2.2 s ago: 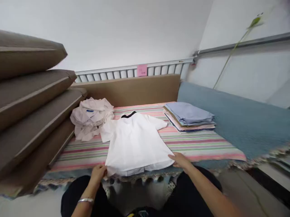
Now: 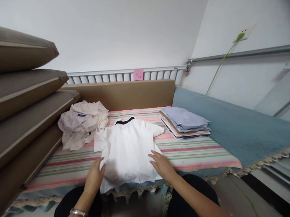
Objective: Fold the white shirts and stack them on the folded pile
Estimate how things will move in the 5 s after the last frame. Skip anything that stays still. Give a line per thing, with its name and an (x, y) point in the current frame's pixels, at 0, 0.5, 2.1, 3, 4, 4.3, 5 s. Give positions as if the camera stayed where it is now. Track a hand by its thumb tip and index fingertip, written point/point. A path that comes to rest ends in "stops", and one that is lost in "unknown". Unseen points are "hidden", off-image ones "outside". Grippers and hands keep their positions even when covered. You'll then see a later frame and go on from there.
white shirt with black collar: (129, 152) (131, 149) (124, 141) (127, 141) stops
left hand: (106, 164)/(105, 158) (120, 143)/(120, 139) (115, 142)/(115, 137) (117, 142)/(118, 138) (118, 139)/(119, 135) stops
right hand: (151, 162)/(148, 156) (145, 144)/(144, 139) unknown

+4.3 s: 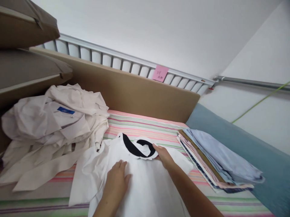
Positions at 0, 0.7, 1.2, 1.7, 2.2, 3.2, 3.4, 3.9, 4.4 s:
white shirt with black collar: (141, 184) (142, 184) (142, 185) (142, 184) (142, 184) (140, 180) (138, 179) (137, 178) (135, 177)
left hand: (126, 174)/(126, 162) (128, 175)/(126, 163) (128, 177)/(127, 164) (128, 178)/(127, 165) (128, 180)/(128, 166) (124, 178)/(124, 166) (117, 174)/(118, 165) stops
right hand: (153, 144)/(151, 148) (151, 144)/(154, 143) (153, 143)/(157, 137) (154, 149)/(149, 139) (140, 158)/(138, 148) (147, 133)/(144, 131) (150, 132)/(149, 131) (153, 136)/(149, 131) (122, 135)/(123, 134)

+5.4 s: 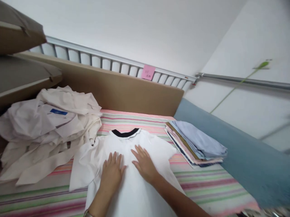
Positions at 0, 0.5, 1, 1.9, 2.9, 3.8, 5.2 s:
white shirt with black collar: (129, 178) (130, 178) (131, 177) (131, 188) (126, 175) (126, 175) (127, 170)
left hand: (121, 165)/(119, 155) (101, 210)/(95, 192) outside outside (123, 168)/(120, 157) (111, 147)/(108, 141) (179, 154)/(174, 150)
right hand: (134, 162)/(132, 151) (169, 192)/(165, 177) (197, 202)/(190, 198) outside (147, 172)/(145, 160) (141, 143)/(142, 137) unknown

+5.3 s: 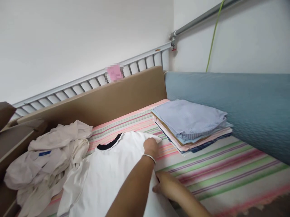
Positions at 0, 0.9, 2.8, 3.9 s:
white shirt with black collar: (114, 182) (109, 200) (114, 194) (111, 195)
left hand: (157, 144)/(157, 142) (105, 150)/(104, 148) (127, 136)/(126, 137) outside
right hand: (157, 190)/(155, 182) outside/(135, 213) outside outside

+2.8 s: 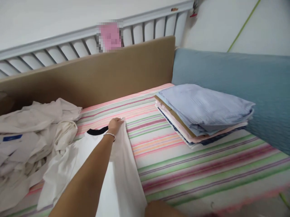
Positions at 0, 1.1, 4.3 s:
white shirt with black collar: (106, 178) (95, 206) (87, 210)
left hand: (123, 120)/(122, 121) outside outside
right hand: outside outside (101, 170)/(104, 159)

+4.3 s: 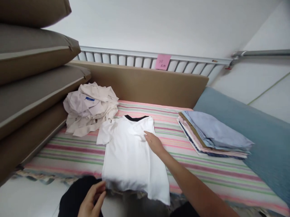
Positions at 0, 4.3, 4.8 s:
white shirt with black collar: (132, 154) (137, 148) (137, 149)
right hand: (144, 137)/(142, 134) (126, 117)/(124, 117) (128, 117)/(128, 114)

